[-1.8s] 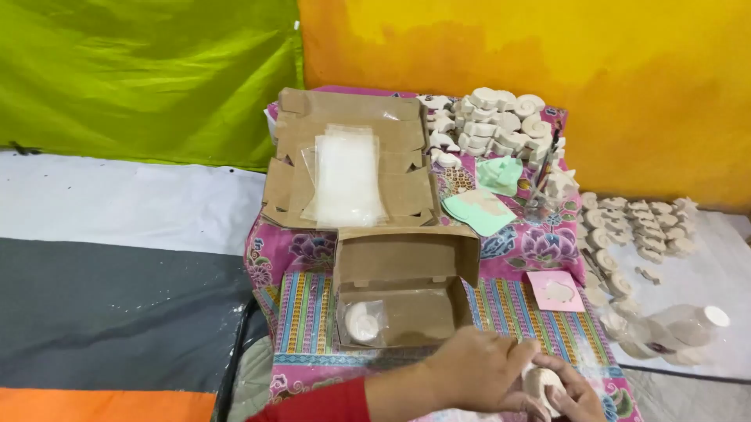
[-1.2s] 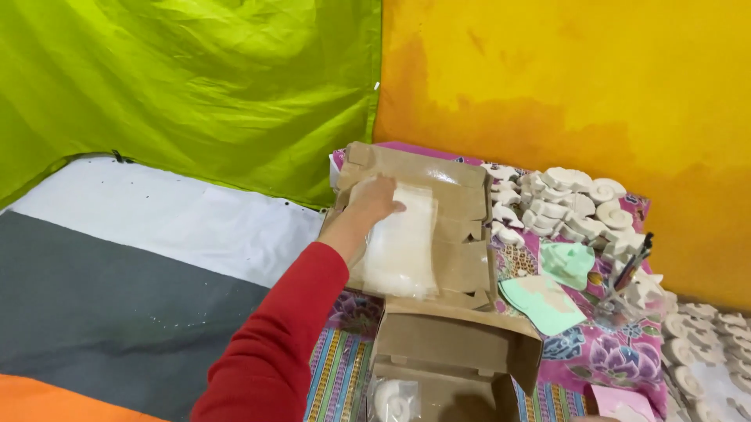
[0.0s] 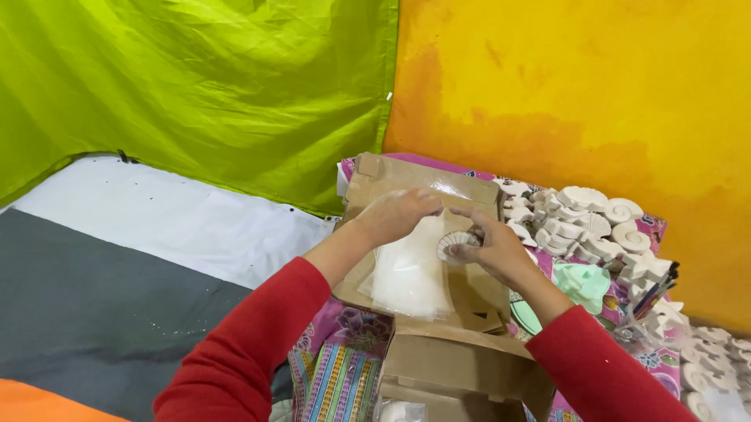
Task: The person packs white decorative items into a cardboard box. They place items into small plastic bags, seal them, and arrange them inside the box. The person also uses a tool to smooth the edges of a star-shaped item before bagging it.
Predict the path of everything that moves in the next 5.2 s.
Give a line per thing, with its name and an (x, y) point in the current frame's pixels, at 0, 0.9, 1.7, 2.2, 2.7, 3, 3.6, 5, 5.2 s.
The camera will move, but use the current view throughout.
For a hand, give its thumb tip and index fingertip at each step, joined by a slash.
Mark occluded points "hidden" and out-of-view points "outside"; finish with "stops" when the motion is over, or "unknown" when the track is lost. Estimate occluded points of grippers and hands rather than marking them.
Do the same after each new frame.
white scallop shell ornament: (458, 246) (486, 259) (569, 252) (580, 297) (587, 334) (576, 341) (587, 360) outside outside
small clear plastic bag: (412, 258) (426, 263) (529, 321) (530, 347) (528, 370) (522, 370) (557, 390) outside outside
left hand: (432, 209)/(433, 211) (458, 227)/(457, 228) (522, 291)/(531, 279) (532, 299)/(546, 291) (542, 333)/(556, 313) (556, 341)/(568, 321) (622, 331)/(661, 319) outside outside
right hand: (451, 250)/(453, 207) (478, 271)/(484, 234) (566, 272)/(605, 235) (575, 318)/(586, 278) (588, 352)/(585, 327) (584, 356)/(592, 336) (615, 351)/(616, 342) outside outside

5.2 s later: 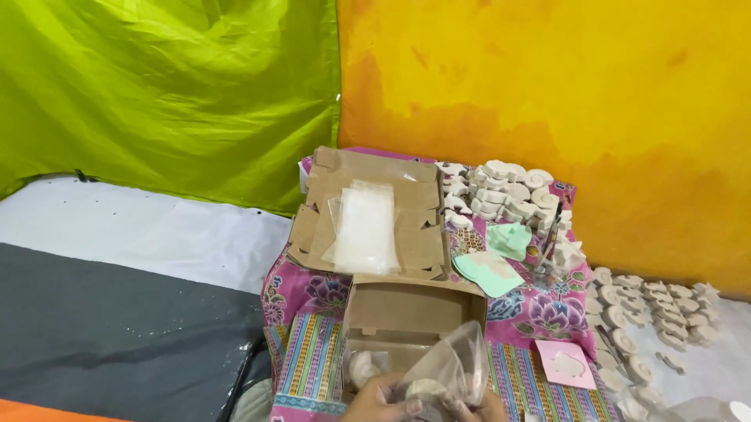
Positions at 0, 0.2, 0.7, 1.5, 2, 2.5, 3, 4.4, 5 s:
white scallop shell ornament: (425, 396) (426, 389) (424, 401) (426, 412) (428, 409) (426, 415) (421, 369) (374, 209) (376, 209)
small clear plastic bag: (446, 370) (453, 370) (452, 394) (451, 412) (465, 411) (467, 418) (455, 343) (372, 240) (372, 241)
left hand: (424, 405)/(432, 390) (418, 397)/(422, 377) (423, 415)/(421, 387) outside/(437, 402) (428, 420)/(432, 403) (422, 421)/(425, 395) (416, 375)/(417, 361) (358, 246)/(369, 236) (355, 252)/(369, 243)

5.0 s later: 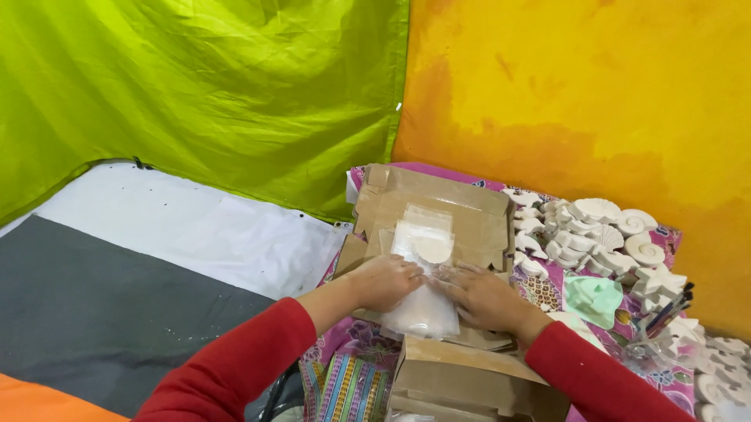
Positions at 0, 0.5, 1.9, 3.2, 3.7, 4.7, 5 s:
white scallop shell ornament: (432, 247) (432, 248) (432, 253) (431, 258) (432, 263) (440, 266) (440, 266)
small clear plastic bag: (425, 285) (424, 284) (430, 273) (432, 270) (432, 263) (440, 266) (440, 266)
left hand: (403, 292)/(420, 282) (400, 291)/(410, 285) (406, 281)/(407, 276) (415, 272)/(412, 277) (415, 249)/(413, 253) (438, 282)/(433, 251) (435, 286)/(435, 258)
right hand: (457, 301)/(433, 284) (459, 305)/(434, 290) (458, 290)/(454, 277) (452, 278)/(448, 285) (447, 259)/(449, 262) (449, 265)/(450, 252) (438, 279)/(444, 262)

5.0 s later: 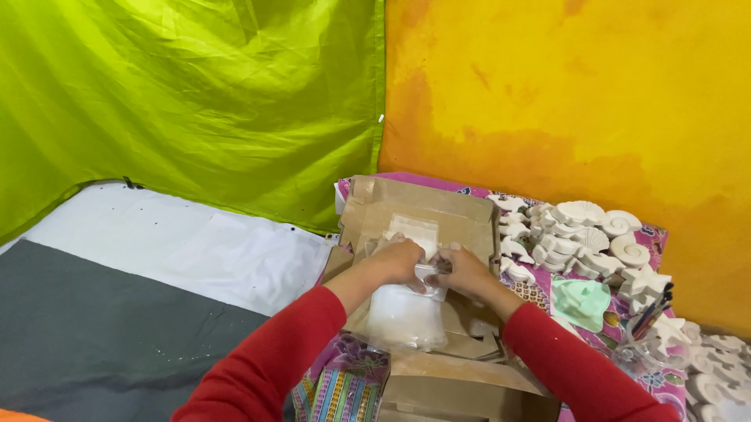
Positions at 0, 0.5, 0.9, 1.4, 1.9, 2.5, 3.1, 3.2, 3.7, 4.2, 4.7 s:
white scallop shell ornament: (427, 273) (429, 274) (442, 322) (483, 404) outside outside outside outside outside stops
small clear plastic bag: (427, 273) (431, 270) (449, 310) (481, 378) outside outside outside outside outside stops
left hand: (422, 294)/(422, 265) (422, 279)/(427, 258) (441, 327)/(434, 337) (377, 403)/(379, 385) outside/(375, 415) outside/(375, 414) stops
right hand: (425, 286)/(431, 269) (443, 291)/(436, 271) (458, 311)/(436, 298) (497, 420)/(483, 385) outside outside outside outside outside outside outside

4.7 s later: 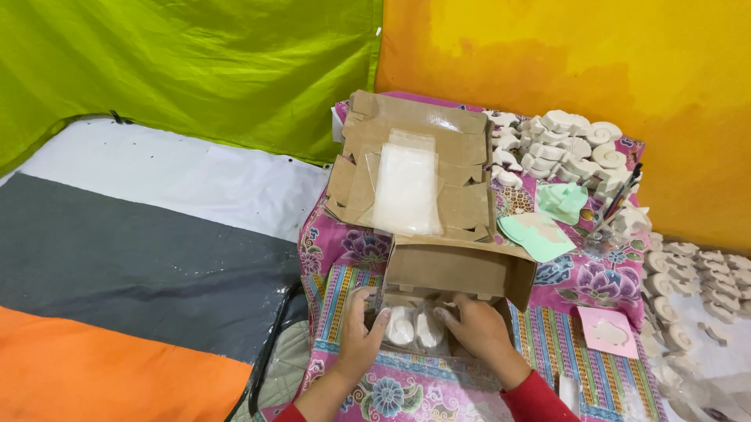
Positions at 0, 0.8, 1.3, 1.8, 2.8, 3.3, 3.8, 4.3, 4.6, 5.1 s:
white star ornament: hidden hidden hidden hidden hidden (613, 176) (740, 141) (489, 338) (486, 351) (488, 347)
left hand: (386, 310)/(380, 289) (382, 233)/(379, 210) (398, 204)/(384, 182) (379, 203)/(375, 191) unknown
right hand: (438, 312)/(452, 312) (536, 258)/(576, 204) (509, 235)/(514, 203) (536, 214)/(536, 195) (680, 127)/(676, 139) (620, 173)/(605, 164) (728, 151)/outside (499, 350)/(478, 350) (496, 361)/(474, 353) (496, 357)/(480, 359)

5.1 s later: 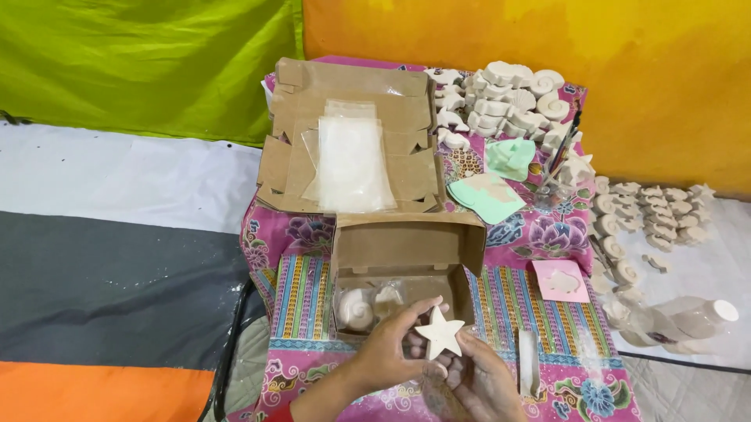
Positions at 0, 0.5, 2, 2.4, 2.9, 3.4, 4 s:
white star ornament: (440, 333) (431, 330) (505, 365) (508, 352) (510, 362) (510, 360) (508, 355)
flat gray sanding file: (527, 361) (527, 361) (532, 353) (543, 358) (529, 356) (528, 355) (538, 363)
left hand: (448, 369)/(439, 300) (423, 353)/(427, 303) (508, 377)/(493, 344) (519, 371)/(511, 343) (514, 382)/(520, 358) (524, 381)/(517, 360) (516, 373)/(515, 355)
right hand: (456, 333)/(440, 338) (440, 340)/(432, 325) (536, 366)/(540, 353) (550, 373)/(541, 361) (538, 370)/(527, 357) (537, 370)/(527, 359) (548, 377)/(537, 369)

